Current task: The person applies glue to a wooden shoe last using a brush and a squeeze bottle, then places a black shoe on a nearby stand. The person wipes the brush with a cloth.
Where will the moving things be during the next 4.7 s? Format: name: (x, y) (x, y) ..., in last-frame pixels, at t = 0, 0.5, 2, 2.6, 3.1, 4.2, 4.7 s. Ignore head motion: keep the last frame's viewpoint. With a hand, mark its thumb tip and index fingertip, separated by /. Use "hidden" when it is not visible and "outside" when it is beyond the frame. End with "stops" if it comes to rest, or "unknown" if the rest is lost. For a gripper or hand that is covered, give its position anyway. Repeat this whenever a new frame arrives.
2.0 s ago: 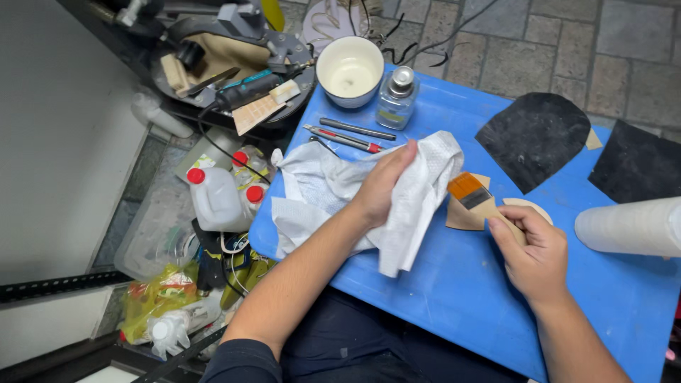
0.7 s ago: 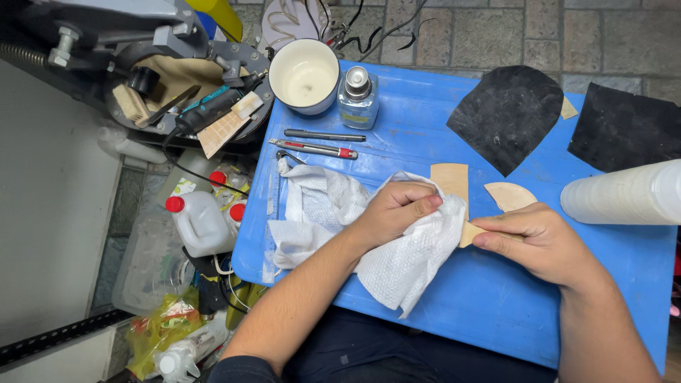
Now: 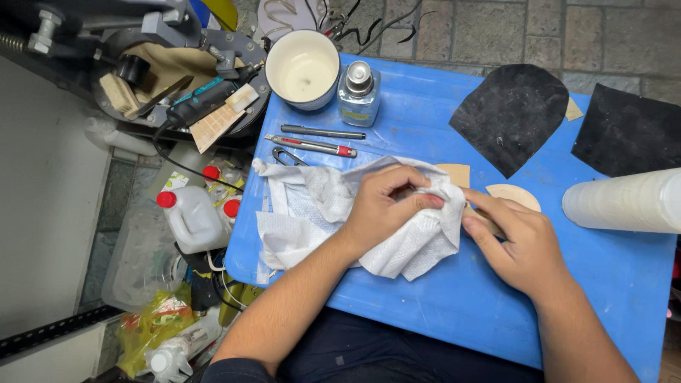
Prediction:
white cloth: (362, 218) (361, 224) (388, 229) (390, 243) (397, 239) (396, 247) (405, 248)
wooden-handled brush with orange bristles: (476, 216) (494, 222) (495, 218) (490, 225) (497, 221) (482, 240) hidden
left hand: (438, 203)/(432, 188) (470, 218)/(453, 213) (468, 202)/(471, 176) (466, 195)/(477, 203) (466, 187)/(473, 188) (472, 210)/(474, 203) (477, 212)/(476, 207)
right hand: (466, 223)/(467, 199) (480, 226)/(477, 211) (491, 207)/(490, 198) (482, 219)/(474, 212) (488, 210)/(479, 202) (477, 224)/(476, 219) (490, 225)/(489, 216)

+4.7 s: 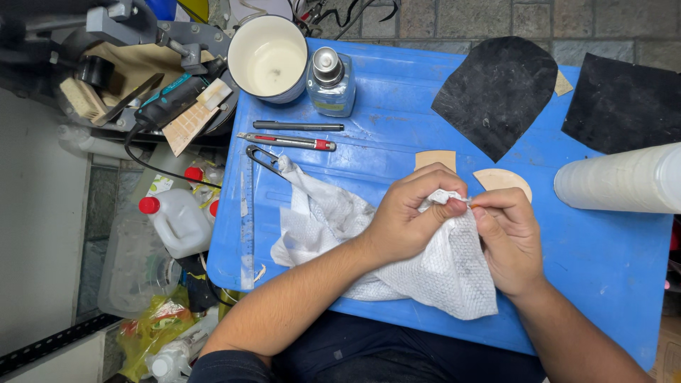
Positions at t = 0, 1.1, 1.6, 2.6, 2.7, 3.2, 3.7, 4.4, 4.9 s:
white cloth: (388, 250) (377, 251) (375, 252) (379, 252) (382, 255) (379, 262) (376, 261) (378, 264) (360, 258)
wooden-handled brush with orange bristles: hidden (473, 226) (468, 228) (466, 237) (467, 238) (464, 240) (468, 223) (462, 221) (457, 211)
left hand: (462, 206)/(462, 201) (462, 211)/(460, 201) (454, 206)/(454, 195) (457, 206)/(457, 198) (459, 204)/(459, 201) (444, 181)/(452, 187) (473, 221)/(462, 212) (471, 225)/(468, 218) (464, 219)/(460, 205)
right hand: (480, 216)/(478, 208) (476, 208)/(476, 202) (474, 207)/(473, 199) (466, 210)/(462, 203) (467, 212)/(462, 205) (471, 216)/(468, 209) (485, 204)/(486, 186) (491, 196)/(497, 182) (473, 197)/(491, 184)

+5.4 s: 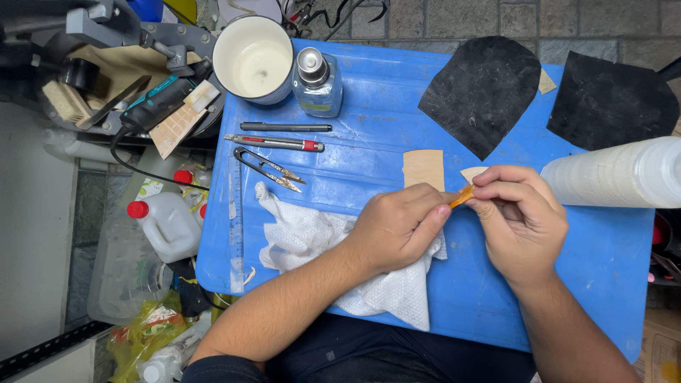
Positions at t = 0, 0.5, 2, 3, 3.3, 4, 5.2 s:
white cloth: (351, 261) (354, 265) (357, 266) (363, 270) (363, 268) (370, 263) (370, 264)
wooden-handled brush with orange bristles: (447, 210) (439, 218) (445, 219) (438, 215) (442, 221) (465, 211) (463, 225)
left hand: (449, 210)/(459, 195) (446, 205)/(448, 196) (440, 199)/(434, 195) (437, 194)/(437, 188) (442, 200)/(442, 190) (440, 195)/(441, 188) (443, 203)/(429, 205)
right hand: (467, 196)/(476, 189) (459, 200)/(465, 190) (460, 202)/(455, 197) (470, 195)/(465, 190) (453, 205)/(455, 186) (455, 205)/(456, 181) (437, 226)/(437, 210)

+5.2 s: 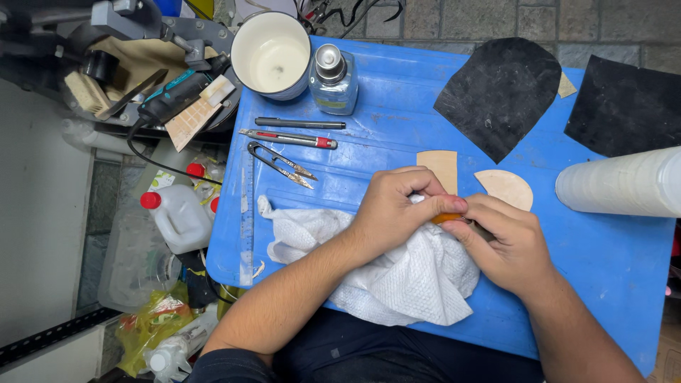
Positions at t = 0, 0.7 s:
white cloth: (381, 263) (247, 258)
wooden-handled brush with orange bristles: (477, 227) (456, 226)
left hand: (458, 203)/(444, 206) (274, 227)/(241, 195)
right hand: (450, 227)/(451, 210) (482, 199)/(479, 188)

